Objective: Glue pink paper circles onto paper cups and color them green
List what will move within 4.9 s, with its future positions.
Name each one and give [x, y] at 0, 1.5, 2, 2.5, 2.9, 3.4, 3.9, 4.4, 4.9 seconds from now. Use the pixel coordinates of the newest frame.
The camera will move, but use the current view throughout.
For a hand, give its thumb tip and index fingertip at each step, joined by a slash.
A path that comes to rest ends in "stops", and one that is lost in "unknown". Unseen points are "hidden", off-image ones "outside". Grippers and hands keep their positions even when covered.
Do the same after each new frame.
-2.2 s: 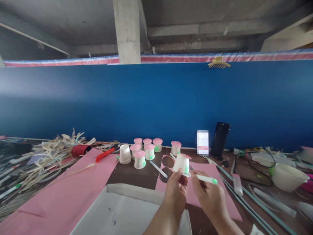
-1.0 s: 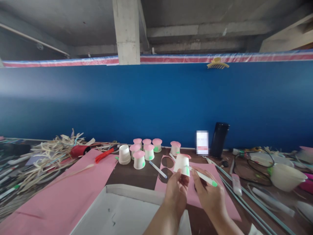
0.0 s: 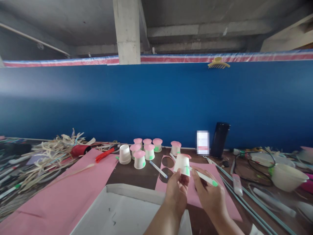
right hand: [194, 173]/[193, 169] [194, 172]/[192, 168] [192, 174]/[190, 175] [194, 174]/[193, 168] [193, 174]/[191, 174] [194, 174]/[192, 170] [194, 173]/[192, 170] [193, 174]/[191, 173] [194, 173]/[192, 169]

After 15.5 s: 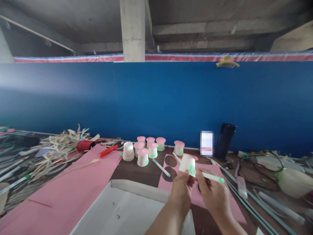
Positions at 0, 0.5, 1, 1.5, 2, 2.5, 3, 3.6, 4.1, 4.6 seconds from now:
left hand: [189, 169]/[191, 172] [187, 168]/[189, 170] [181, 167]/[185, 165] [179, 165]/[184, 165] [181, 166]/[184, 166] [180, 167]/[183, 166] [183, 167]/[186, 165] [186, 168]/[188, 169] stops

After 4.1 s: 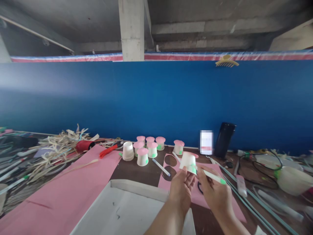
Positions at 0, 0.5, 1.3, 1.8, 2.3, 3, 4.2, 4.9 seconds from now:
right hand: [199, 170]/[197, 167] [199, 171]/[197, 171] [200, 171]/[198, 170] [199, 171]/[197, 172] [201, 170]/[199, 167] [198, 172]/[196, 176] [199, 170]/[198, 168] [199, 170]/[197, 168]

